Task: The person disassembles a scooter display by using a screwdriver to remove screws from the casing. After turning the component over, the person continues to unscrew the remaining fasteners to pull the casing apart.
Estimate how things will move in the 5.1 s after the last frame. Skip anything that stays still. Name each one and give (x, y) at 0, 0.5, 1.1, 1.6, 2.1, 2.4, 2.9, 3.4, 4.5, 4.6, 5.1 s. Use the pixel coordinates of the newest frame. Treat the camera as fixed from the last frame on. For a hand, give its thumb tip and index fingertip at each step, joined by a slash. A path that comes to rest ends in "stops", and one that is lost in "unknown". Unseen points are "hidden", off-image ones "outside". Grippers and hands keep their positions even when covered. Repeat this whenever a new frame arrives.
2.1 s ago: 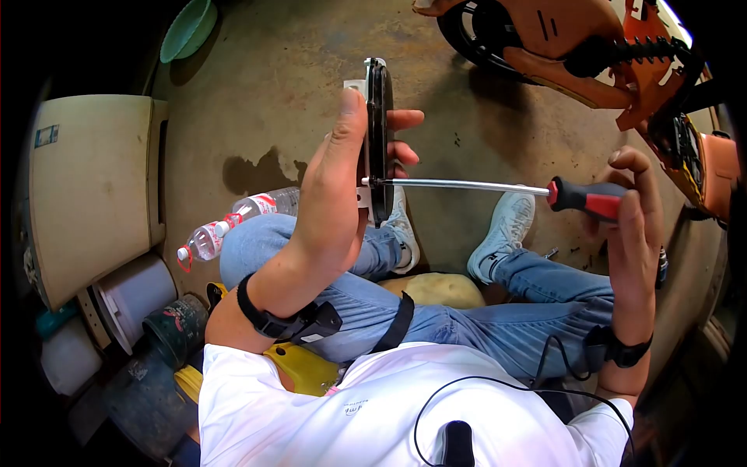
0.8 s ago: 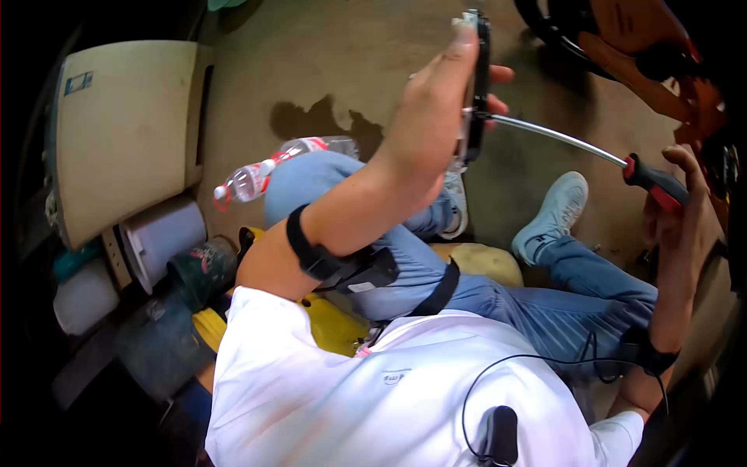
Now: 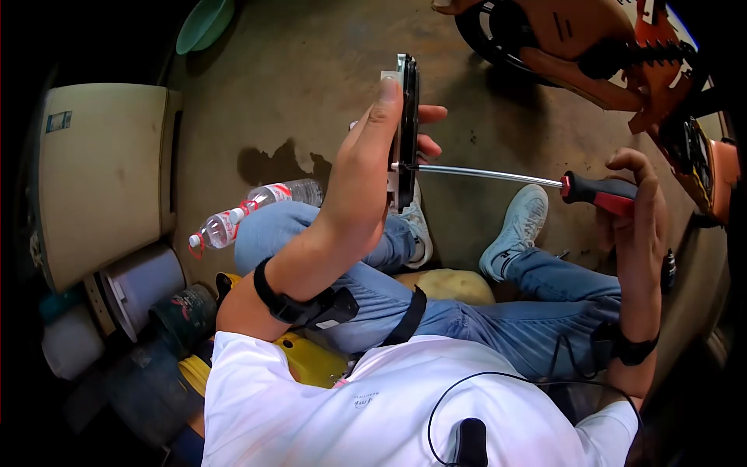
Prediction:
black oval scooter display with metal bracket: (405, 133) (406, 127) (401, 127) (400, 124) (398, 117) (364, 113) (358, 134) (365, 132) (381, 135) (385, 134) (390, 129)
red and black screwdriver: (549, 183) (549, 181) (547, 178) (545, 181) (539, 176) (545, 137) (501, 146) (495, 148) (600, 164) stops
small black screw: hidden hidden hidden hidden hidden (459, 151) (459, 151) (459, 151) (441, 115) (443, 121) (446, 126)
left hand: (384, 84)/(430, 106) (380, 76)/(433, 104) (376, 69)/(431, 100) (380, 69)/(434, 102) (388, 66)/(430, 92) (370, 81)/(385, 77) (377, 93)/(383, 100) (389, 99)/(389, 97) (415, 127)/(410, 91) (420, 132)/(413, 91) (434, 125)/(426, 89)
right hand: (651, 176)/(616, 156) (644, 176)/(609, 150) (639, 181)/(615, 147) (623, 196)/(599, 166) (616, 173)/(583, 166) (604, 139)/(591, 131) (509, 140)/(517, 131) (503, 144)/(511, 136) (675, 209)/(659, 166) stops

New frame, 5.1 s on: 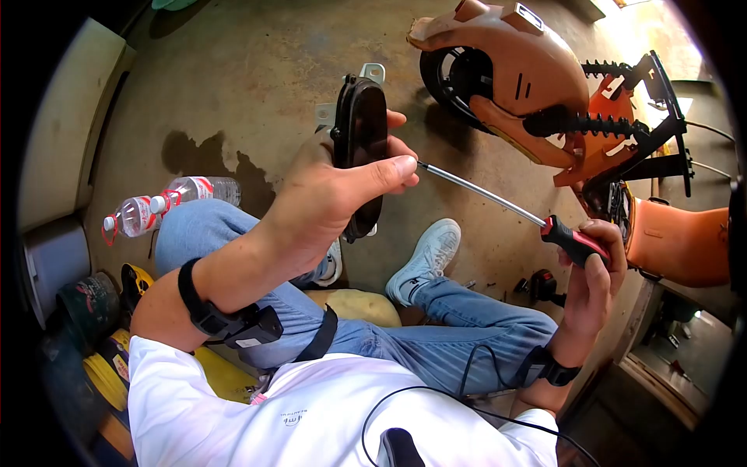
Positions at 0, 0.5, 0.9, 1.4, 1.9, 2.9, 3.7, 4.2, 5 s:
black oval scooter display with metal bracket: (362, 152) (365, 154) (363, 152) (363, 149) (353, 141) (398, 162) (408, 168) stops
red and black screwdriver: (532, 219) (534, 219) (537, 224) (535, 219) (531, 218) (552, 221) stops
small black screw: (418, 162) (420, 163) (415, 164) (416, 154) (411, 154) (436, 128) (437, 132) (436, 126) (434, 116)
left hand: (411, 160)/(403, 122) (410, 158)/(407, 128) (408, 150)/(411, 118) (412, 150)/(411, 115) (403, 146)/(397, 100) (452, 193)/(442, 114) (460, 203)/(450, 122) (460, 202)/(442, 110) (456, 198)/(442, 107)
right hand: (596, 259)/(586, 222) (597, 258)/(584, 221) (606, 261)/(590, 222) (596, 260)/(587, 223) (584, 273)/(587, 227) (618, 268)/(605, 230) (615, 267)/(601, 229) unknown

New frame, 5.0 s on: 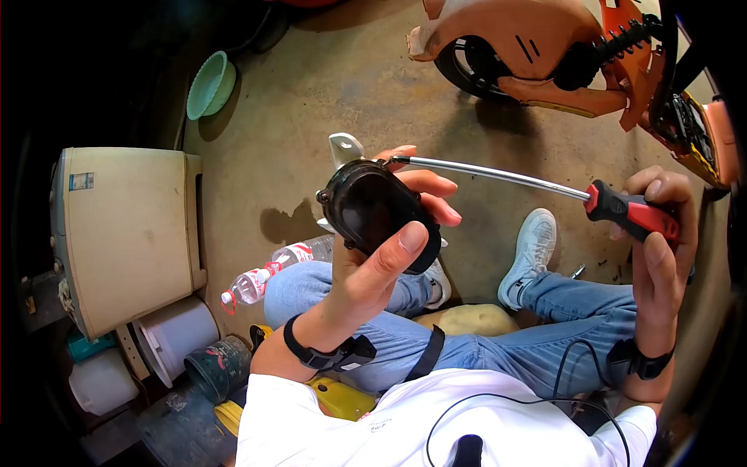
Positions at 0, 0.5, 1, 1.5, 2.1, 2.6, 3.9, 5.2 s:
black oval scooter display with metal bracket: (378, 214) (377, 214) (375, 211) (372, 220) (386, 264) stops
red and black screwdriver: (572, 193) (568, 192) (561, 200) (562, 209) (563, 222) stops
small black screw: (391, 160) (387, 160) (384, 163) (372, 182) (405, 229) (416, 229) (401, 229) (397, 236)
left hand: (418, 230)/(404, 142) (416, 230)/(403, 142) (409, 223)/(397, 137) (430, 224)/(379, 140) (426, 220)/(395, 186) (424, 217)/(397, 190) (423, 218)/(395, 187) (426, 219)/(404, 189)
right hand: (654, 242)/(648, 182) (651, 245)/(646, 183) (631, 263)/(644, 203) (655, 249)/(640, 193) (666, 195)/(623, 160) (668, 202)/(631, 159) (680, 194)/(622, 180) (672, 205)/(623, 164)

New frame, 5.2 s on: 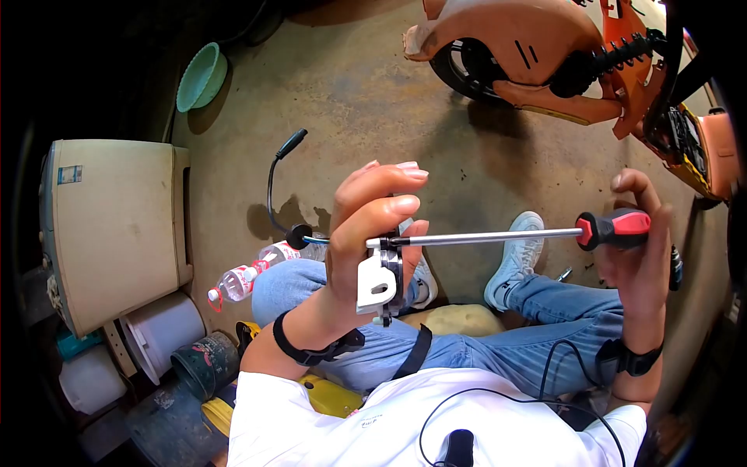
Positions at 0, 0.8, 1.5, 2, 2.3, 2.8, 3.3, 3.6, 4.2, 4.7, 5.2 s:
black oval scooter display with metal bracket: (385, 276) (384, 237) (390, 218) (395, 194) (382, 188) (381, 207) (377, 205) (381, 198) (332, 195) (334, 181) (321, 167)
red and black screwdriver: (560, 232) (556, 217) (560, 208) (544, 197) (536, 193) (535, 201) (528, 217) (518, 210) (498, 174) (479, 176) (479, 162)
small black screw: (391, 242) (391, 200) (399, 182) hidden hidden hidden hidden hidden hidden hidden hidden
small black screw: hidden hidden hidden hidden hidden hidden hidden hidden hidden (397, 214) (384, 158)
left hand: (421, 227)/(404, 200) (426, 224)/(409, 172) (432, 223)/(416, 165) (424, 221)/(423, 163) (411, 221)/(414, 168) (399, 239)/(401, 209) (396, 244)/(394, 249) (399, 232)/(395, 234) (366, 207)/(357, 151) (367, 184)/(361, 142) (339, 134)/(337, 124)
right hand: (664, 224)/(617, 179) (650, 223)/(619, 180) (641, 240)/(626, 186) (606, 228)/(590, 192) (609, 219)/(576, 193) (606, 215)/(561, 209) (584, 249)/(565, 215) (586, 221)/(548, 213) (500, 171)/(506, 164) (481, 174)/(491, 168) (488, 159)/(494, 155)

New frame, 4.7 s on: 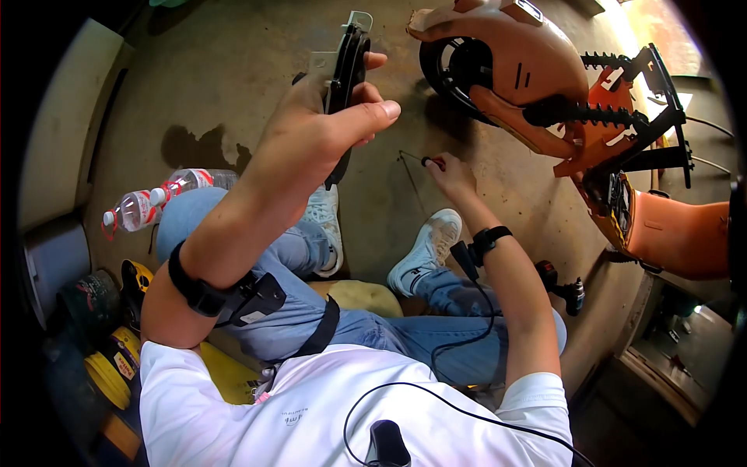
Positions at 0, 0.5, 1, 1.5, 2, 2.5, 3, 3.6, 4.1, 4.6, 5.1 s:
black oval scooter display with metal bracket: (344, 91) (334, 72) (358, 55) (396, 54) (416, 43) (436, 41) (401, 62) (335, 43) (290, 64) (291, 60) (310, 65)
red and black screwdriver: (424, 161) (434, 147) (532, 129) (535, 152) (548, 148) (558, 139) (547, 150) (527, 142) (376, 148) (358, 146) (341, 143)
small black screw: (400, 152) (430, 88) (463, 19) (470, 35) (497, 29) (523, 20) (488, 16) (462, 65) hidden hidden hidden
left hand: (397, 105)/(386, 68) (380, 47)/(370, 40) (398, 32)/(388, 22) (448, 45)/(436, 21) (468, 31)/(459, 1) (485, 39)/(467, 5) (441, 38)/(429, 25) outside outside (271, 5)/(276, 15) unknown
right hand: (428, 159)/(437, 158) (446, 147)/(448, 147) (585, 181)/(556, 158) (587, 199)/(558, 172) (598, 198)/(566, 170) (601, 191)/(570, 164) (602, 202)/(565, 171) (577, 182)/(546, 155) (386, 148)/(389, 148) (334, 148)/(341, 148) (345, 139)/(346, 139)

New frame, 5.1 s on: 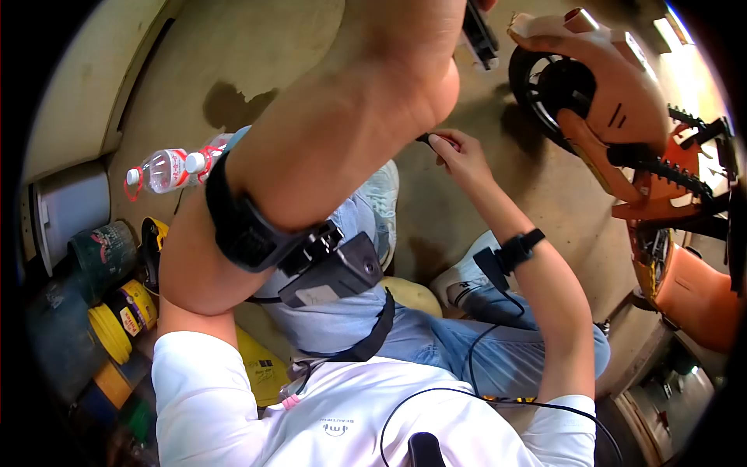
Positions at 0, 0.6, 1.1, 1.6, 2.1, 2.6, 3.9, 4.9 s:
black oval scooter display with metal bracket: (503, 57) (522, 77) (564, 109) (571, 107) (582, 78) (590, 93) (600, 115) (661, 210)
red and black screwdriver: (425, 139) (650, 236) (636, 262) (629, 265) (631, 274) (631, 282) (636, 278) (634, 293)
small black screw: hidden (609, 92) (591, 115) (608, 135) (608, 145) (606, 153) (595, 154) (625, 172)
right hand: (432, 135)/(429, 135) (668, 302)/(658, 259) (653, 329)/(646, 280) (648, 331)/(639, 281) (650, 340)/(641, 288) (648, 346)/(643, 296) (665, 337)/(654, 295) (652, 356)/(649, 315)

